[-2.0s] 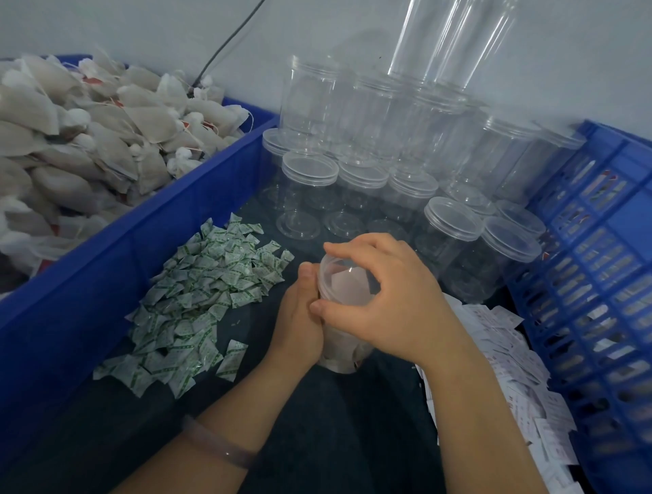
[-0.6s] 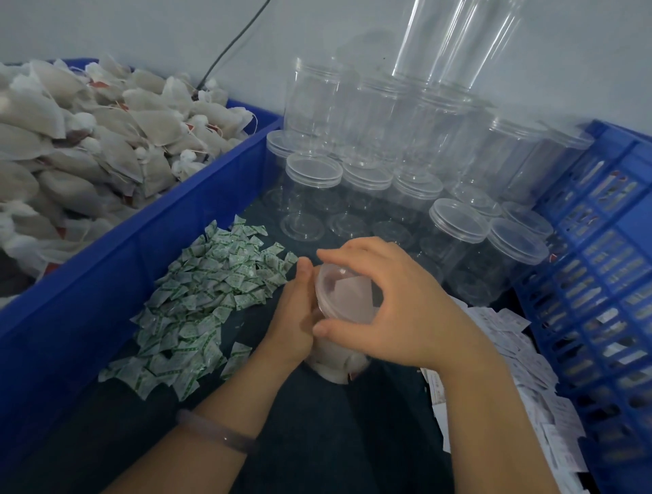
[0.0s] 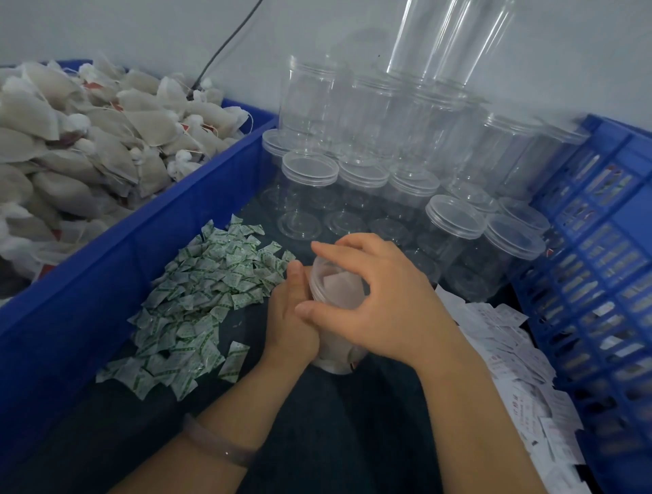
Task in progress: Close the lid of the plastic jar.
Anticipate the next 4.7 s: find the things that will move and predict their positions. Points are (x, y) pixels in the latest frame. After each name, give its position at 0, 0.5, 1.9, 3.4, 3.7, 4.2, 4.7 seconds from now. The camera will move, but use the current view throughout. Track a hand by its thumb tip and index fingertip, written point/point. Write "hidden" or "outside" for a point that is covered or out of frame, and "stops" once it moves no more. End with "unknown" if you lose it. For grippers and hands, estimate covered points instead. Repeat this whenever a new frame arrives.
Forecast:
clear plastic jar filled with tea bags: (339, 328) (338, 327) (361, 330) (357, 341) (364, 341) (375, 353) (370, 350)
round translucent jar lid: (341, 281) (341, 278) (370, 276) (364, 281) (373, 286) (378, 290) (379, 303)
left hand: (292, 256)/(345, 272) (291, 253)/(346, 273) (396, 368)/(376, 264) (377, 363)/(371, 274) (387, 368)/(377, 276) (389, 362)/(380, 294) (391, 390)/(378, 281)
right hand: (296, 310)/(304, 241) (292, 296)/(308, 242) (332, 277)/(358, 241) (327, 319)/(339, 247) (332, 294)/(356, 246) (340, 311)/(348, 267) (327, 334)/(361, 264)

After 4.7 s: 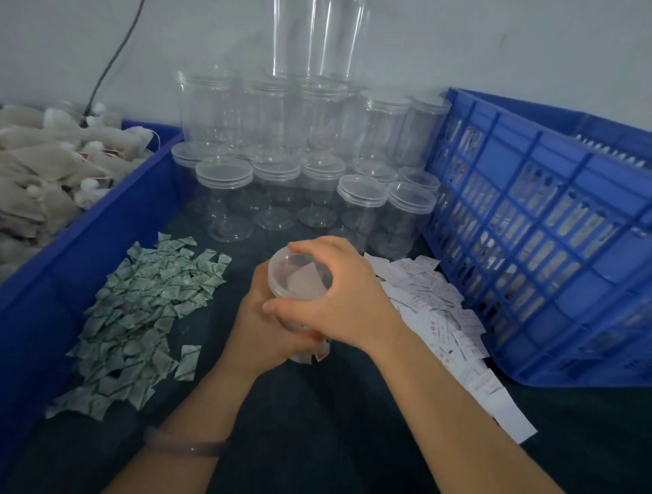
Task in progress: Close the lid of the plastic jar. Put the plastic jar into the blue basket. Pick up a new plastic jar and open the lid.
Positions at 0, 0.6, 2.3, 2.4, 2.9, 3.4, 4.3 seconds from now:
clear plastic jar filled with tea bags: (304, 314) (424, 260) (508, 132) (508, 130) (495, 138) hidden hidden
round translucent jar lid: (301, 273) (423, 227) (504, 114) (507, 115) (501, 119) hidden hidden
clear plastic jar: (295, 34) (295, 34) (295, 34) (295, 34) (295, 34) outside (326, 106)
round translucent jar lid: outside outside outside outside outside outside (331, 29)
left hand: (329, 342)/(300, 257) (465, 297)/(393, 193) (491, 96)/(481, 99) (503, 76)/(493, 64) outside outside (357, 54)/outside
right hand: (261, 309)/(280, 245) (375, 288)/(456, 182) (508, 140)/(513, 112) (506, 129)/(509, 114) (520, 124)/(527, 87) (431, 36)/outside (356, 108)/(367, 51)

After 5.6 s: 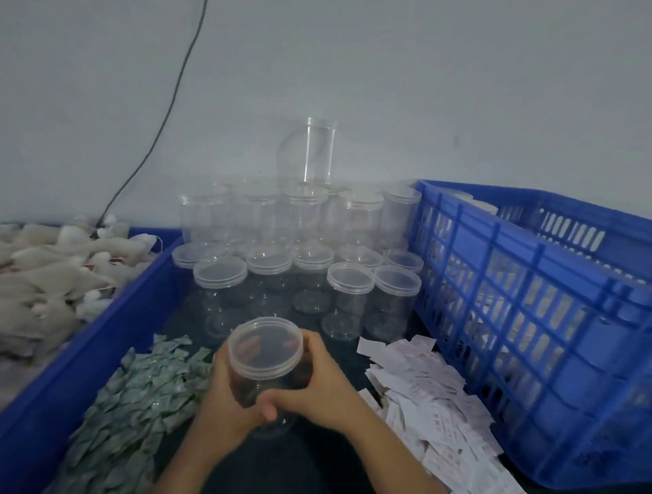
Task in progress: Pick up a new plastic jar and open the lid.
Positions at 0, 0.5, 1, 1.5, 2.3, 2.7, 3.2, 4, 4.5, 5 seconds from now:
clear plastic jar: (268, 385) (260, 376) (279, 396) (276, 392) (275, 385) (275, 385) (276, 384) (279, 402) (274, 407) (261, 409)
round translucent jar lid: (266, 347) (260, 341) (272, 354) (270, 350) (264, 347) (263, 350) (265, 349) (313, 363) (301, 371) (296, 373)
left hand: (291, 419)/(253, 337) (299, 402)/(270, 343) (287, 431)/(268, 353) (299, 420)/(269, 348) (296, 409)/(265, 338) (296, 400)/(272, 333) (297, 412)/(261, 340) (288, 439)/(273, 344) (276, 448)/(267, 354) (270, 459)/(239, 366)
right hand: (260, 405)/(279, 340) (220, 361)/(247, 320) (247, 396)/(239, 347) (230, 380)/(270, 309) (246, 376)/(249, 296) (238, 384)/(238, 301) (235, 397)/(253, 302) (319, 325)/(304, 354) (290, 363)/(333, 323) (275, 350)/(258, 342)

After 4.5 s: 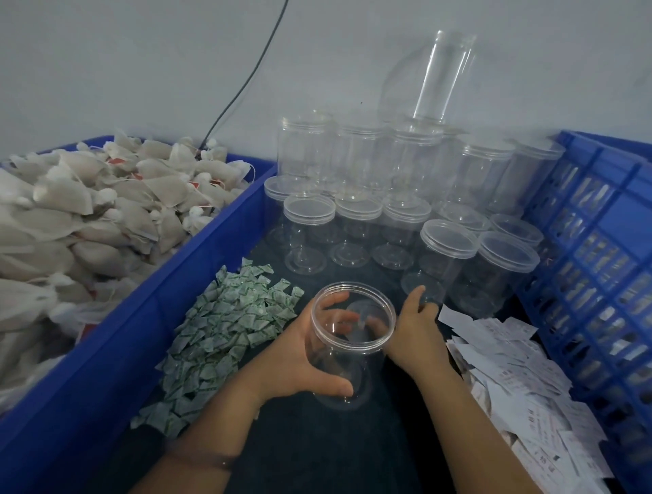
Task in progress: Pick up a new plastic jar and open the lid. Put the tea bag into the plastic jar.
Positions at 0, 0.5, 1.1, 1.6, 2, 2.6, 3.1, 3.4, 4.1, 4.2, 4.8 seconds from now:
clear plastic jar: (348, 351) (332, 354) (272, 310) (256, 341) (267, 333) (260, 337) (261, 339) stops
white tea bag: hidden hidden hidden hidden (266, 224) (257, 356) (259, 359) stops
left hand: (352, 392)/(351, 299) (347, 401)/(324, 305) (234, 158)/(239, 191) (186, 203)/(180, 182) (299, 234)/(304, 220) (202, 206)/(204, 182) (166, 212)/(167, 213) (180, 203)/(180, 203) (177, 194)/(181, 206) (169, 180)/(163, 204) (189, 191)/(180, 207)
right hand: (367, 313)/(418, 284) (366, 298)/(344, 286) (268, 299)/(292, 264) (245, 373)/(266, 297) (244, 344)/(292, 277) (241, 349)/(286, 286) (248, 359)/(285, 291) (250, 355)/(286, 292) (255, 352)/(286, 295) stops

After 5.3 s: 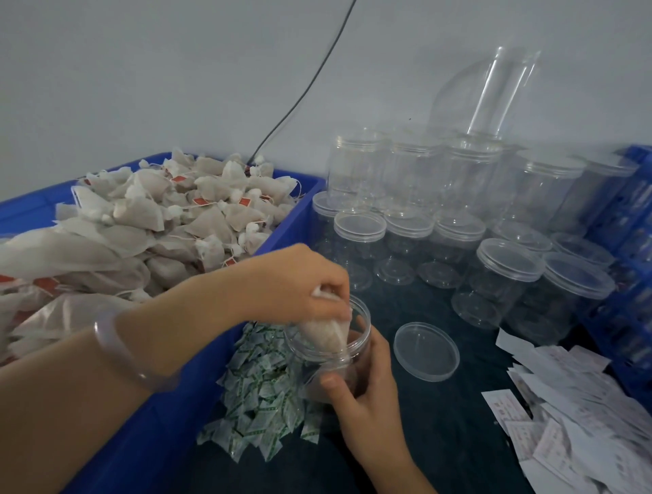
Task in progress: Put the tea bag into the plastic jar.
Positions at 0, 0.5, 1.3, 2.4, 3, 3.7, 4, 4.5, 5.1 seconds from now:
white tea bag: (326, 324) (312, 367) (312, 368) (310, 372) hidden hidden hidden hidden hidden
white tea bag: hidden hidden (229, 250) (357, 281) (326, 332) (326, 332) (325, 332) hidden hidden
white tea bag: hidden hidden hidden hidden hidden (248, 238) (270, 221) (337, 341) (337, 343)
left hand: (355, 314)/(349, 313) (307, 246)/(320, 247) (213, 260)/(212, 249) (349, 280)/(350, 267) (255, 235)/(262, 224) (250, 227)/(267, 212) (273, 191)/(275, 190) (347, 327)/(355, 319) (234, 253)/(231, 242)

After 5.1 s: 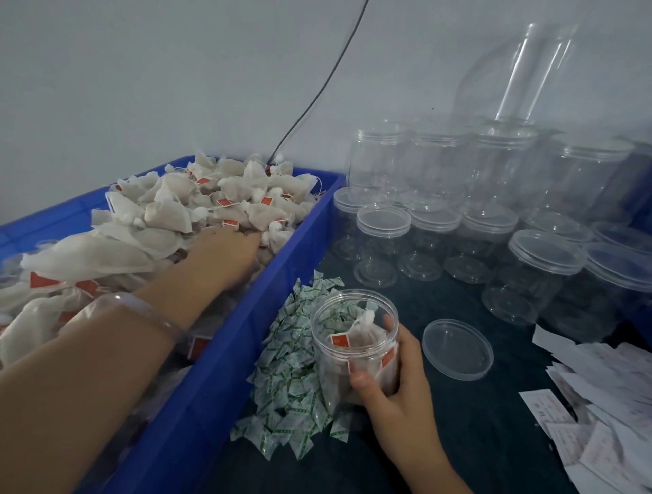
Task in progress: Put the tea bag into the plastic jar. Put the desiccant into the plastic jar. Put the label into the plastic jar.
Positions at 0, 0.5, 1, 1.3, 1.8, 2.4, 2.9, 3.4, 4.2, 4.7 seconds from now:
clear plastic jar: (356, 359) (354, 356) (355, 356) (356, 358) (385, 344) (458, 383) (456, 378) (459, 383) (466, 382) (466, 380)
white tea bag: hidden (278, 229) (277, 217) (356, 323) (368, 335) (436, 380) (435, 372) (435, 385) (449, 379) (449, 377)
small green and white desiccant packet: hidden hidden hidden hidden hidden (358, 305) (375, 309) (465, 356) (460, 363) (457, 360)
left hand: (258, 252)/(255, 241) (277, 244)/(284, 220) (272, 214)/(276, 204) (355, 315)/(374, 308) (392, 268)/(416, 269) (366, 337)/(359, 325) (377, 308)/(364, 318) (497, 315)/(489, 299) (436, 333)/(452, 310) (432, 338)/(451, 310)
right hand: (345, 372)/(373, 311) (340, 381)/(369, 316) (338, 390)/(366, 318) (340, 390)/(366, 312) (371, 360)/(401, 295) (450, 407)/(461, 342) (450, 401)/(457, 340) (452, 404)/(459, 340) (547, 376)/(543, 372) (521, 399)/(547, 415)

